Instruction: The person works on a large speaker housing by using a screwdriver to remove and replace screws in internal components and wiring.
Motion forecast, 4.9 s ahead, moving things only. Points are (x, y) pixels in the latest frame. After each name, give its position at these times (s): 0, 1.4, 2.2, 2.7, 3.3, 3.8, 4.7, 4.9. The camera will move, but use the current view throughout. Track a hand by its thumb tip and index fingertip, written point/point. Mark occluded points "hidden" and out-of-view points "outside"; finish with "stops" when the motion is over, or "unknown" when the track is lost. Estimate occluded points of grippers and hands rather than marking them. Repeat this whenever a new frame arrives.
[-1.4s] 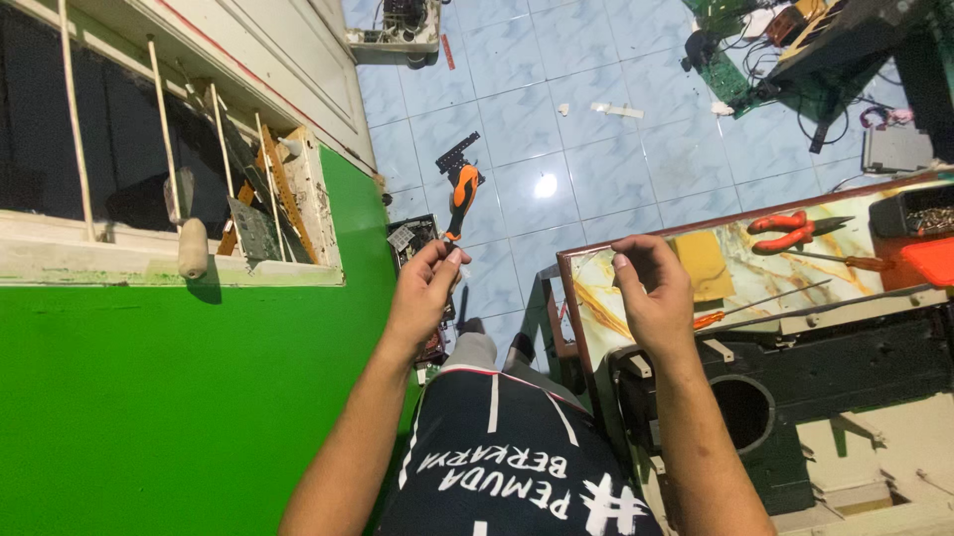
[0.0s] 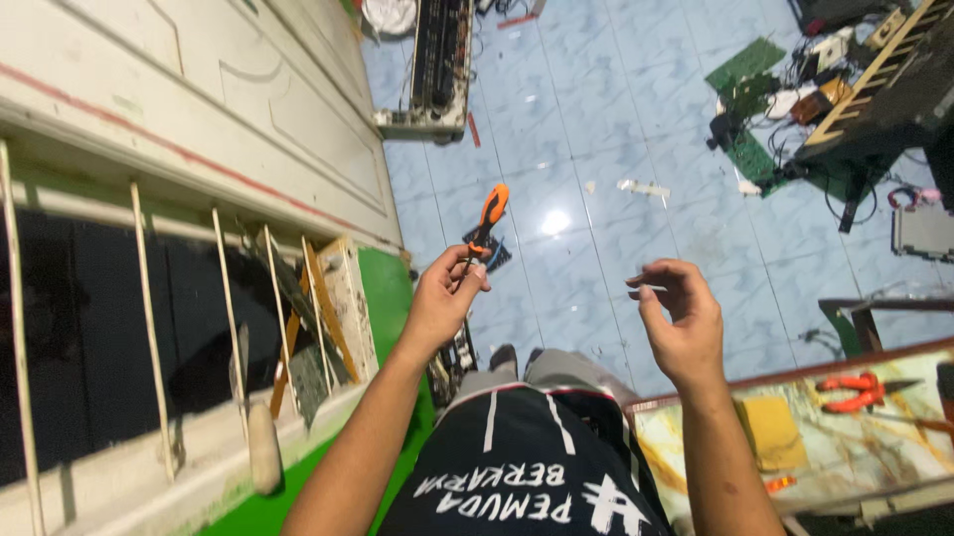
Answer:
orange and black handled screwdriver: (480, 243) outside outside outside outside outside outside outside
left hand: (479, 274)/(485, 260) outside outside outside outside outside outside outside
right hand: (643, 291)/(649, 272) outside outside outside outside outside outside outside

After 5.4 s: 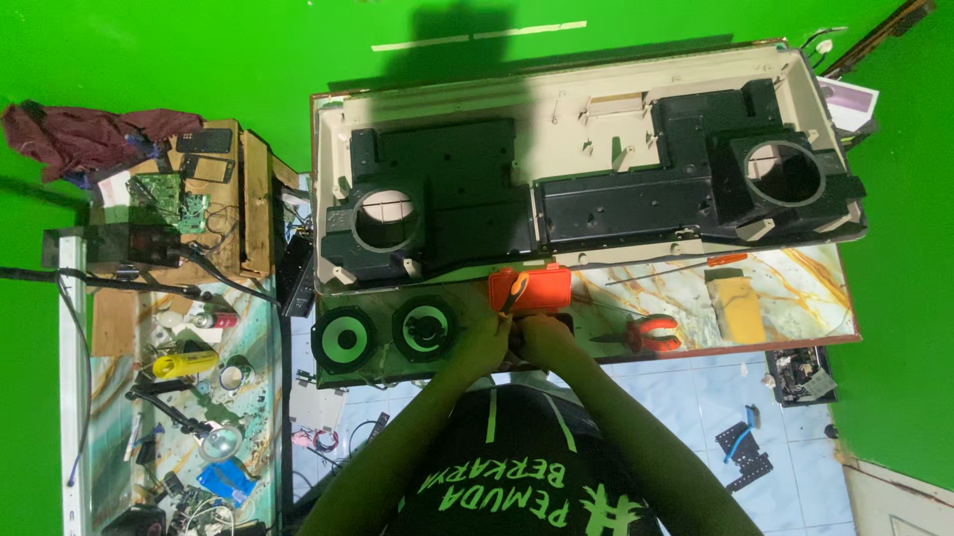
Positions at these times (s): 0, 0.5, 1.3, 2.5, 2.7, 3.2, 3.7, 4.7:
orange and black handled screwdriver: (510, 304) (515, 306) (585, 311) (691, 249) (738, 239) (837, 181) (854, 145) (811, 94)
left hand: (508, 317)/(506, 326) (513, 320)/(507, 332) (573, 307)/(583, 323) (580, 262)/(568, 247) (633, 241)/(627, 241) (709, 203)/(706, 199) (674, 160)/(675, 156) (655, 110)/(656, 107)
right hand: (514, 344)/(518, 342) (522, 348)/(519, 326) (593, 321)/(587, 311) (635, 266)/(634, 267) (640, 264)/(634, 264) (738, 212)/(719, 213) (745, 151)/(741, 146) (703, 96)/(703, 91)

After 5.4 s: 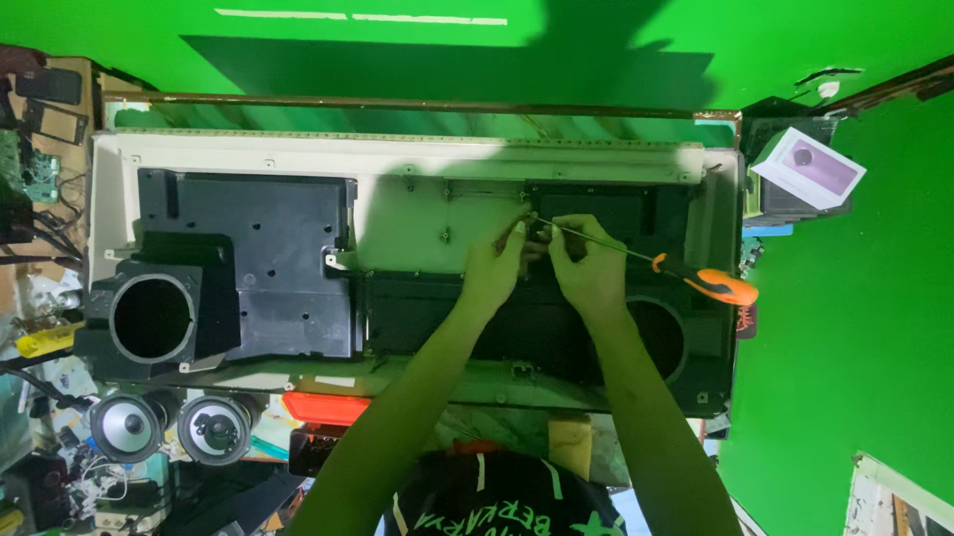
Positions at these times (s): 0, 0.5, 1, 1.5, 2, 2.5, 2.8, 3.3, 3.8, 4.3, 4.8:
orange and black handled screwdriver: (660, 264) (652, 261) (652, 259) (630, 240) (619, 241) (602, 235) (587, 238) (576, 249) (560, 256) (541, 257) (543, 244)
left hand: (522, 227)/(529, 207) (519, 241)/(531, 222) (523, 249)/(532, 217) (520, 252)/(516, 224) (519, 245)/(518, 227) (508, 238)/(514, 220) (527, 249)/(545, 218) (563, 279)/(571, 236) (559, 279)/(574, 248) (550, 270)/(534, 235) (534, 262)/(523, 238)
right hand: (553, 230)/(557, 219) (553, 241)/(555, 229) (556, 246)/(560, 237) (551, 241)/(555, 236) (549, 242)/(553, 234) (542, 239)/(545, 234) (542, 246)/(550, 237) (538, 257)/(542, 240) (583, 273)/(565, 234) (546, 275)/(550, 246) (558, 263)/(550, 234)

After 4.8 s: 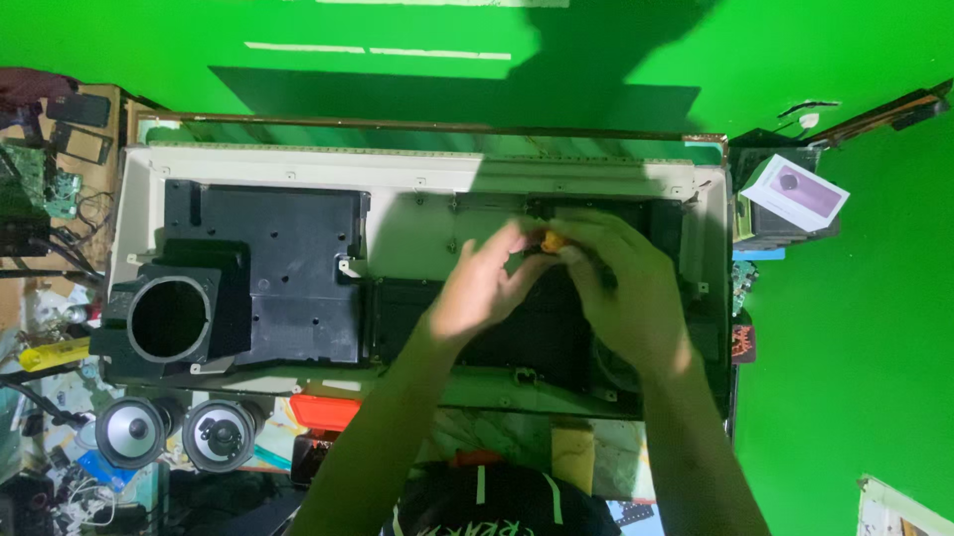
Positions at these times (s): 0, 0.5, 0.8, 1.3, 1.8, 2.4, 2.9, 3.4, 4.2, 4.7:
orange and black handled screwdriver: (549, 241) (549, 246) (560, 252) (555, 248) (541, 252) (554, 241) (572, 250) (566, 246) (554, 240) (567, 224)
left hand: (539, 263)/(528, 242) (525, 265)/(522, 251) (524, 273)/(524, 271) (529, 265)/(528, 264) (540, 269)/(539, 248) (527, 270)/(533, 251) (563, 275)/(572, 236) (565, 262)/(563, 238) (547, 263)/(546, 236) (540, 252)/(546, 226)
right hand: (564, 250)/(557, 222) (559, 246)/(559, 225) (556, 261)/(554, 228) (560, 257)/(562, 235) (544, 261)/(538, 236) (545, 260)/(552, 241) (561, 259)/(576, 237) (565, 272)/(549, 220) (549, 256)/(542, 222) (551, 241)/(564, 216)

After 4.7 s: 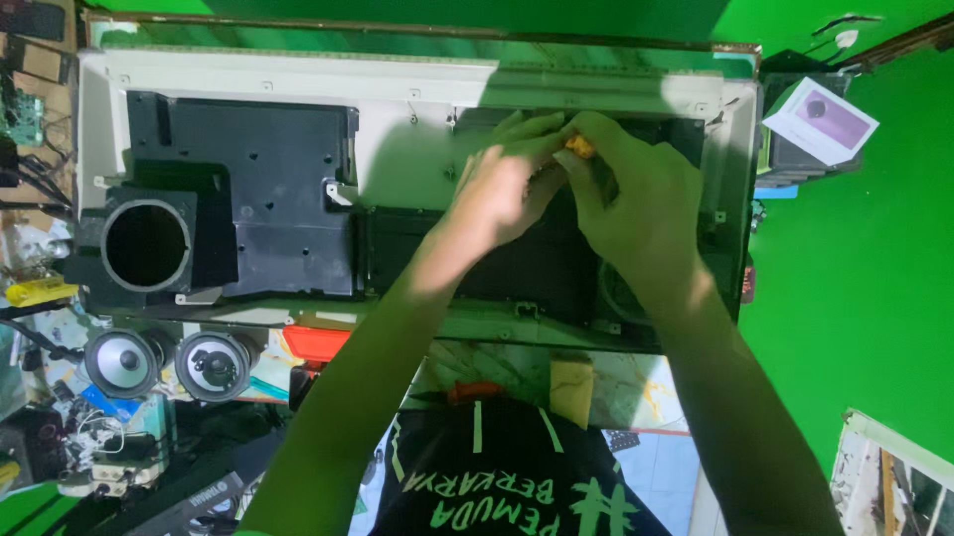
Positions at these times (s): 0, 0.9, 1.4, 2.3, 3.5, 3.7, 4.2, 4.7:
orange and black handled screwdriver: (577, 146) (577, 165) (568, 175) (573, 167) (568, 167) (571, 168) (554, 172) (581, 161)
left hand: (544, 183)/(551, 154) (527, 201)/(534, 192) (569, 185)/(571, 159) (521, 207)/(525, 198) (555, 189)/(562, 169) (557, 191)/(565, 166) (544, 190)/(549, 183) (561, 184)/(572, 154)
right hand: (561, 158)/(576, 128) (565, 164)/(573, 145) (561, 187)/(557, 149) (567, 180)/(569, 146) (560, 181)/(563, 154) (562, 182)/(567, 156) (566, 187)/(545, 145) (575, 179)/(576, 137)

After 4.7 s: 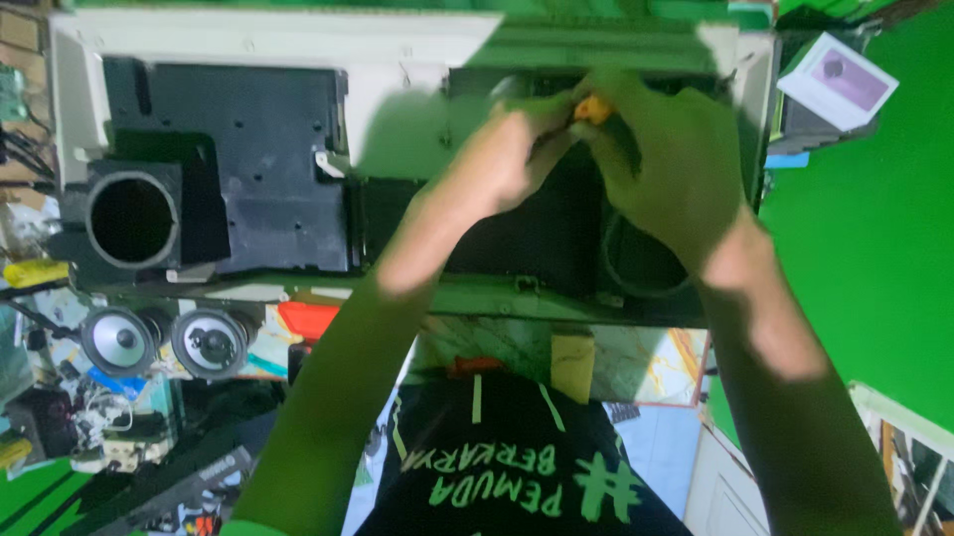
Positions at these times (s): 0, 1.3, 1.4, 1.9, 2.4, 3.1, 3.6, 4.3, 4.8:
orange and black handled screwdriver: (587, 112) (584, 132) (578, 137) (505, 118) (432, 193) (402, 304) (298, 432) (175, 479) (270, 367)
left hand: (565, 140)/(578, 106) (565, 152)/(580, 115) (560, 155)/(578, 116) (527, 136)/(534, 115) (465, 223)/(472, 189) (413, 370)/(422, 376) (299, 477)/(298, 490) (183, 507)/(204, 519) (267, 402)/(275, 383)
right hand: (580, 130)/(583, 81) (579, 142)/(589, 107) (575, 149)/(585, 114) (557, 184)/(562, 140) (551, 253)/(547, 238) (516, 396)/(517, 396) (394, 471)/(399, 476) (263, 522)/(279, 515) (319, 382)/(315, 371)

